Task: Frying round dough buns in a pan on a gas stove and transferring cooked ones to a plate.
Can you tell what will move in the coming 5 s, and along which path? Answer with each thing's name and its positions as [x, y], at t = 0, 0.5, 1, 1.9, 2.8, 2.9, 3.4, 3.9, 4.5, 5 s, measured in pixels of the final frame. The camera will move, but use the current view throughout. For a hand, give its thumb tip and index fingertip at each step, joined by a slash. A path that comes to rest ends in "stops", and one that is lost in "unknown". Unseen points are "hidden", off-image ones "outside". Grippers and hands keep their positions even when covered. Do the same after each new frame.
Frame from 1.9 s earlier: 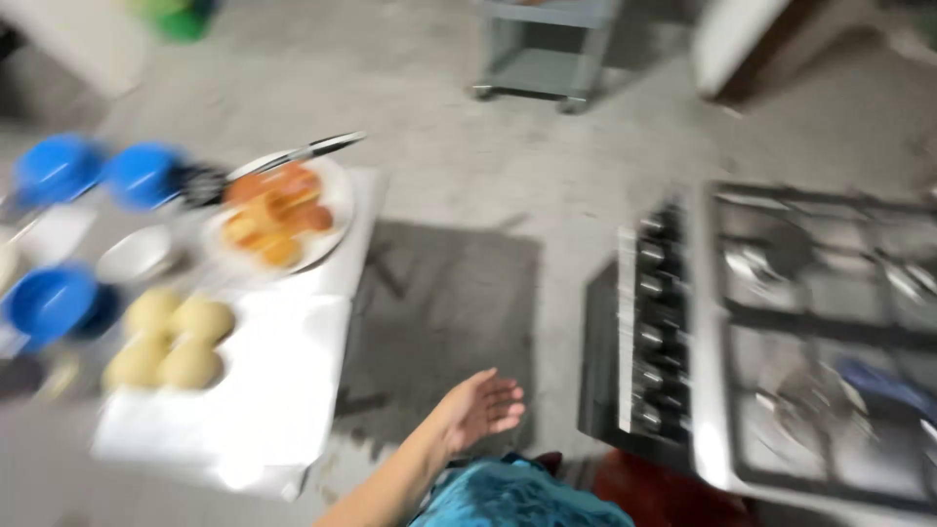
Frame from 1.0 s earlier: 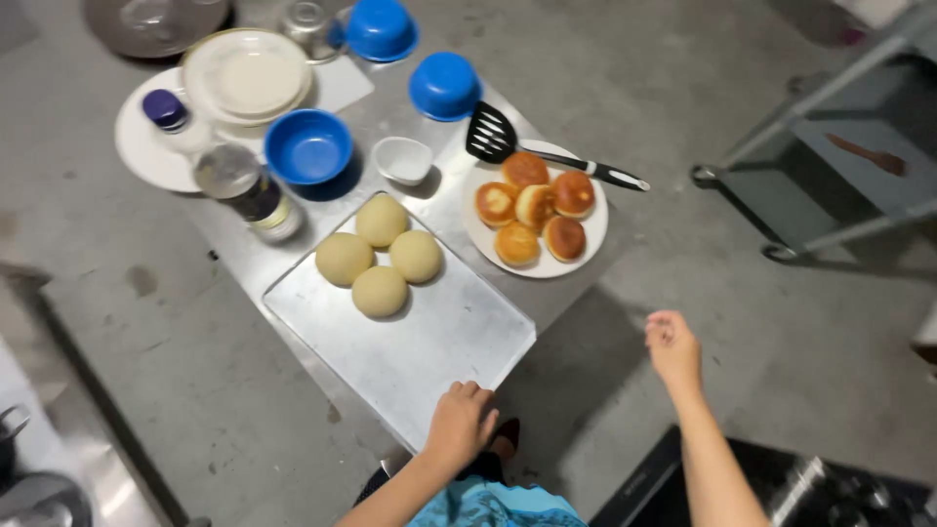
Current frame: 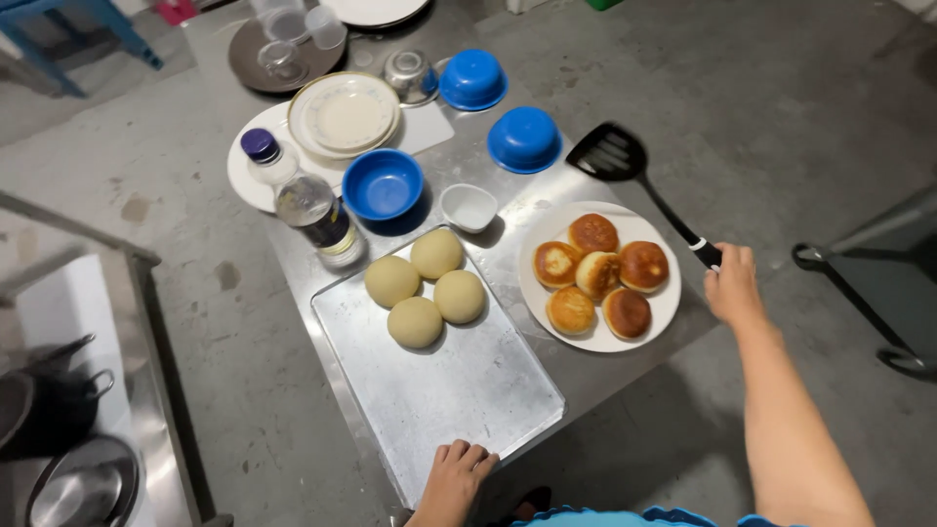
black slotted spatula: [659, 202] [767, 455] hidden hidden outside outside outside outside outside outside
left hand: [480, 475]/[494, 455] [495, 422]/[506, 410] outside outside outside outside outside outside outside outside
right hand: [706, 272]/[714, 244] [726, 523]/[722, 505] outside unknown

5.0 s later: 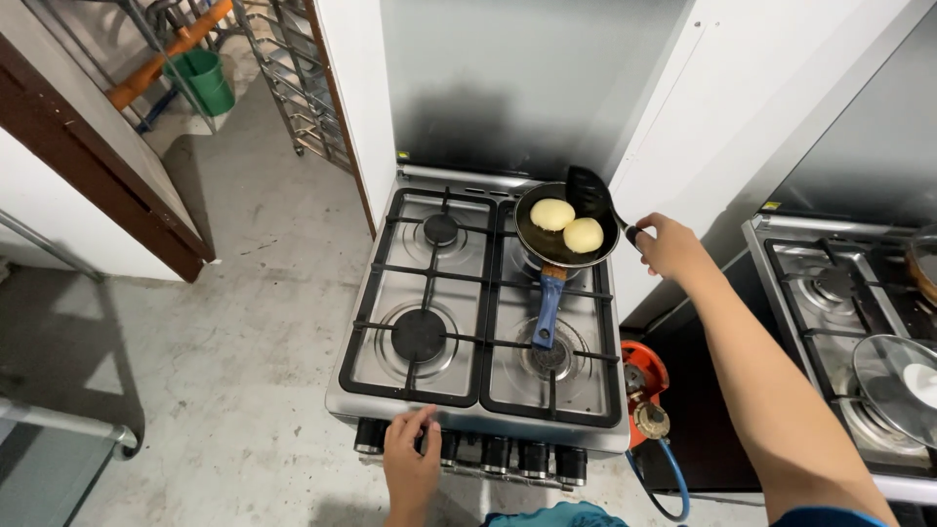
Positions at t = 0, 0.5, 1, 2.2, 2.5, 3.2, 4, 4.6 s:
black slotted spatula: [616, 215] [613, 214] [615, 208] [618, 192] [643, 192] [624, 185] [616, 200] [624, 210]
round dough bun: [552, 214] [536, 231] stops
left hand: [436, 424]/[432, 408] [437, 422]/[435, 409] [439, 425]/[438, 411] [417, 429]/[414, 414] [419, 426]/[417, 413] [417, 429]/[414, 414] [403, 434]/[399, 420] [409, 428]/[406, 414]
right hand: [641, 234]/[640, 226] [646, 240]/[647, 233] [653, 222]/[657, 206] [699, 177]/[680, 163] [732, 181]/[708, 170] [709, 189]/[688, 173] [668, 204]/[655, 191] [684, 226]/[671, 207]

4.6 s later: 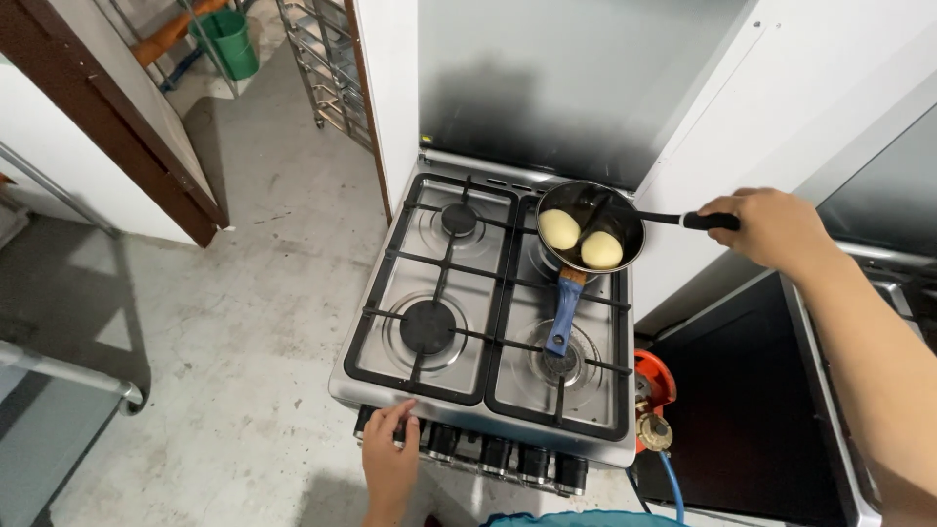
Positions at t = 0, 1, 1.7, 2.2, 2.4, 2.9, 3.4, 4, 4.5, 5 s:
black slotted spatula: [654, 217] [668, 220] [664, 239] [635, 234] [638, 228] [685, 235] [645, 226] [639, 234] [632, 234] [666, 219]
round dough bun: [558, 228] [556, 219] [564, 214] [570, 218] [588, 218] [561, 225] stops
left hand: [414, 418]/[413, 404] [418, 416]/[417, 400] [419, 415]/[417, 400] [418, 415]/[417, 401] [419, 417]/[417, 402] [417, 420]/[416, 406] [404, 425]/[402, 411] [405, 425]/[402, 411] [397, 430]/[396, 415] [400, 422]/[398, 409]
right hand: [717, 238]/[705, 218] [719, 264]/[726, 243] [709, 289]/[711, 265] [684, 280]/[684, 259] [685, 274]/[684, 254] [739, 277]/[736, 254] [693, 256]/[681, 242] [705, 260]/[683, 241] [671, 257]/[653, 246] [737, 241]/[716, 228]

